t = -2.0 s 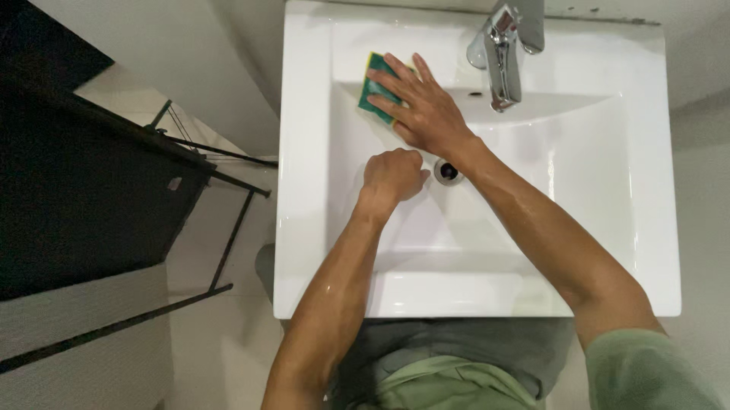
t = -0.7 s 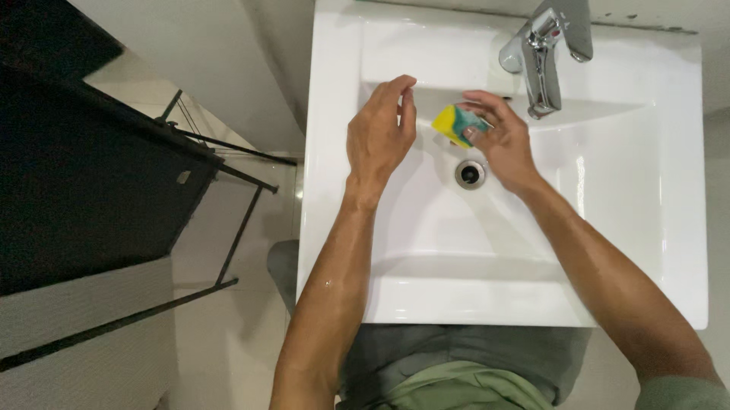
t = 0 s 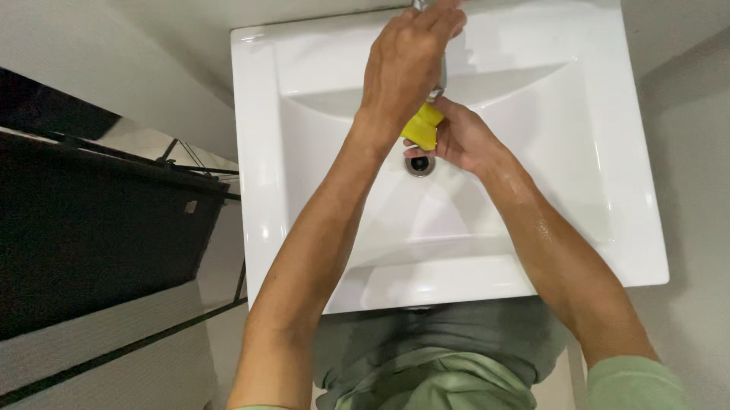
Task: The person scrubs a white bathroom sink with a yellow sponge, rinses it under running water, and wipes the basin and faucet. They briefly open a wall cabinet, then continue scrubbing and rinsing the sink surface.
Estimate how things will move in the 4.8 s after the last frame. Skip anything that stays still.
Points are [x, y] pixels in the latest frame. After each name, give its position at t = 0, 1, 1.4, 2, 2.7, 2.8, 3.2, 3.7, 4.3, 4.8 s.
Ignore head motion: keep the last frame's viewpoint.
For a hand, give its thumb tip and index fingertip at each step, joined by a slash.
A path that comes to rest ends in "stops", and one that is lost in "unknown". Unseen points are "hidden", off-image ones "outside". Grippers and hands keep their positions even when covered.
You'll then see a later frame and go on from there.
yellow and green sponge: [422, 126] [435, 120] [432, 128] [434, 125] [482, 58] [520, 47] [467, 39] [468, 35] [502, 11] [465, 53]
left hand: [440, 40]/[456, 17] [413, 105]/[413, 106] [411, 99]/[417, 110] [413, 95]/[418, 106] [425, 104]/[420, 123] [426, 104]/[421, 128] [430, 109]/[421, 137] [437, 119]/[425, 143] [444, 130]/[432, 144] [425, 103]/[422, 97]
right hand: [435, 97]/[412, 108] [423, 91]/[427, 105] [418, 99]/[412, 114] [428, 105]/[423, 107] [471, 77]/[485, 47] [499, 64]/[511, 35] [464, 57]/[461, 36] [471, 49]/[466, 28] [502, 31]/[497, 9] [464, 72]/[464, 47]

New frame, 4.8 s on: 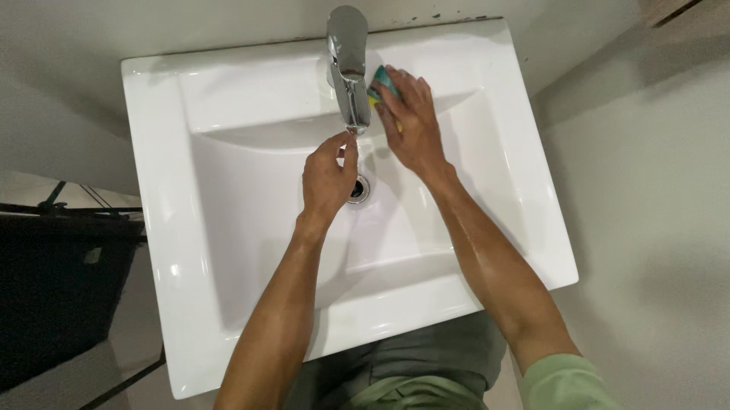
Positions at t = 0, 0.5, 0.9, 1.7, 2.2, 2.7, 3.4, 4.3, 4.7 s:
yellow and green sponge: [384, 88] [425, 93] [399, 113] [384, 125] [377, 128] [379, 127] [379, 122] [389, 123] [406, 113]
left hand: [353, 141]/[350, 134] [348, 143]/[350, 139] [347, 147]/[349, 142] [358, 162]/[355, 160] [361, 165]/[352, 150] [371, 169]/[352, 132] [370, 162]/[358, 128] [369, 162]/[366, 131] [365, 158]/[367, 135]
right hand: [386, 106]/[383, 83] [410, 112]/[420, 96] [390, 129]/[388, 125] [383, 131]/[399, 133] [384, 147]/[393, 133] [386, 146]/[397, 134] [366, 140]/[381, 154] [405, 111]/[384, 136] [410, 114]/[411, 119]

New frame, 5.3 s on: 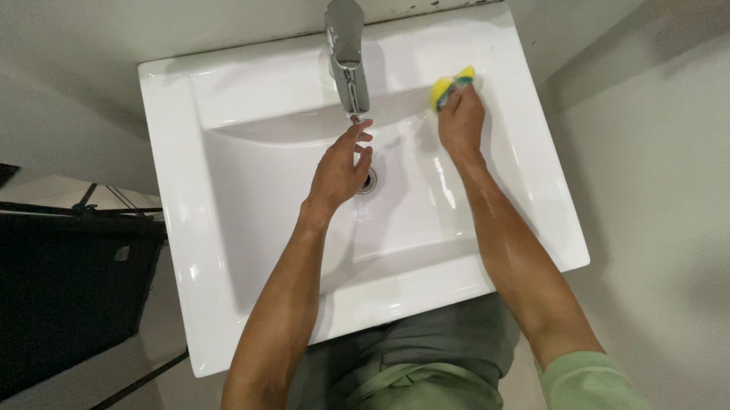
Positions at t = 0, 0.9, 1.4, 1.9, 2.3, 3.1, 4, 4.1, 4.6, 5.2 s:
yellow and green sponge: [452, 89] [380, 107] [371, 107] [371, 125] [370, 113] [359, 126] [349, 126] [350, 131] [350, 123] [352, 129]
left hand: [369, 153]/[367, 121] [366, 148]/[351, 119] [360, 138]/[346, 115] [366, 150]/[352, 131] [356, 131]/[348, 116] [357, 139]/[350, 127] [348, 128]/[337, 128] [344, 132]/[335, 132] [341, 127]/[336, 128] [343, 133]/[340, 129]
right hand: [454, 91]/[449, 98] [379, 116]/[367, 122] [377, 118]/[363, 121] [379, 120]/[368, 129] [392, 110]/[370, 122] [375, 129]/[375, 140] [378, 131]/[375, 132] [369, 143]/[370, 136] [375, 129]/[370, 125] [375, 131]/[375, 130]

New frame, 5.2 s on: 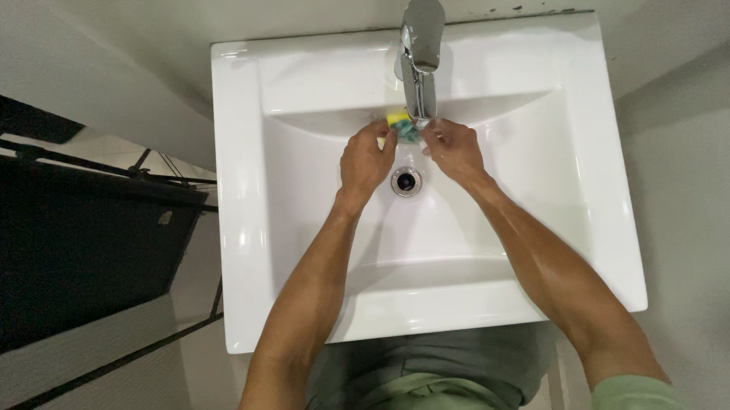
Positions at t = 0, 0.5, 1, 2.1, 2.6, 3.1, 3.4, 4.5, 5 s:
yellow and green sponge: [403, 126] [407, 128] [400, 153] [385, 131] [387, 122] [373, 129] [367, 131] [366, 103] [373, 101]
left hand: [394, 130]/[391, 125] [398, 135]/[394, 125] [392, 157]/[380, 164] [369, 132]/[363, 132] [373, 123]/[366, 124] [355, 131]/[350, 132] [354, 133]/[345, 133] [351, 117]/[349, 100] [358, 122]/[356, 100]
right hand: [425, 132]/[424, 131] [425, 133]/[424, 135] [412, 155]/[415, 159] [405, 158]/[404, 129] [403, 157]/[404, 125] [397, 148]/[395, 126] [381, 120]/[373, 132] [387, 116]/[377, 114] [382, 126]/[391, 109]

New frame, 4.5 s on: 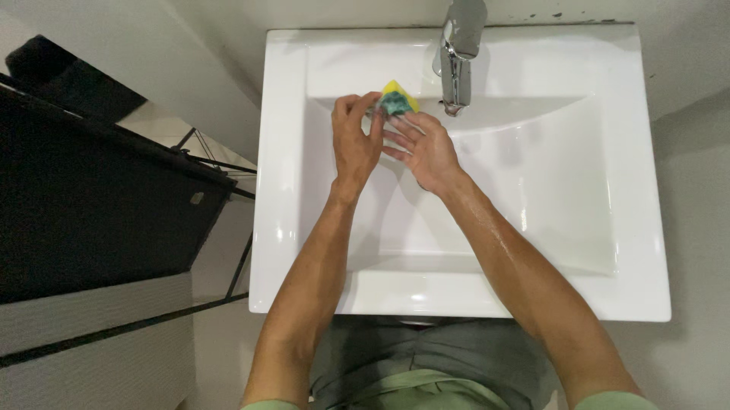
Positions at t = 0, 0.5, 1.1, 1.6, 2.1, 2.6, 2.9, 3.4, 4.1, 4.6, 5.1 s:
yellow and green sponge: [396, 100] [403, 100] [425, 116] [424, 120] [432, 114] [453, 112] [438, 125] [459, 125] [433, 131] [498, 115] [450, 128]
left hand: [380, 113]/[379, 96] [386, 119]/[385, 97] [416, 145]/[412, 114] [426, 164]/[419, 122] [429, 157]/[424, 119] [429, 159]/[433, 134] [420, 148]/[421, 122] [423, 152]/[426, 124] [424, 154]/[426, 125] [426, 159]/[430, 128] [428, 163]/[432, 133]
right hand: [415, 115]/[405, 113] [409, 124]/[420, 109] [444, 120]/[433, 119] [443, 123]/[441, 123] [460, 121]/[453, 115] [466, 120]/[476, 113] [469, 116]/[460, 114] [493, 120]/[482, 118] [467, 126]/[463, 127] [542, 112]/[531, 116] [478, 122]/[468, 124]

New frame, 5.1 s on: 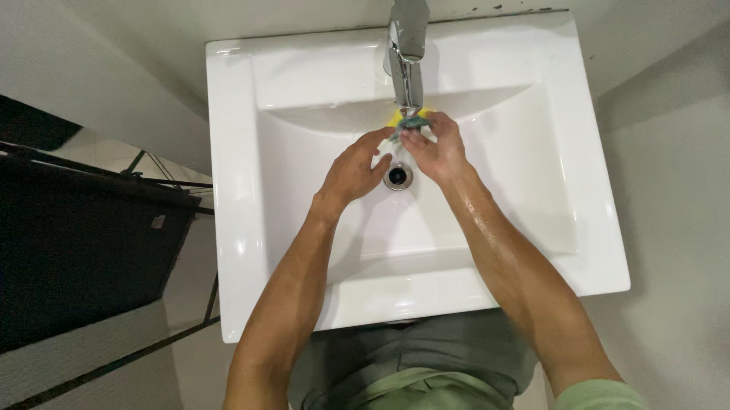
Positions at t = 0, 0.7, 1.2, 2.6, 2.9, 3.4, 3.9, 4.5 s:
yellow and green sponge: [409, 122] [442, 114] [501, 77] hidden [460, 59] [487, 65] [477, 94] [520, 69]
left hand: [391, 159]/[390, 129] [387, 159]/[388, 131] [389, 156]/[391, 136] [380, 151]/[387, 140] stops
right hand: [435, 113]/[427, 116] [466, 108]/[462, 112] [489, 85]/[509, 76] [420, 96]/[427, 55] [449, 79]/[452, 53] [472, 86]/[474, 64] [474, 113]/[475, 91] [505, 91]/[513, 70]

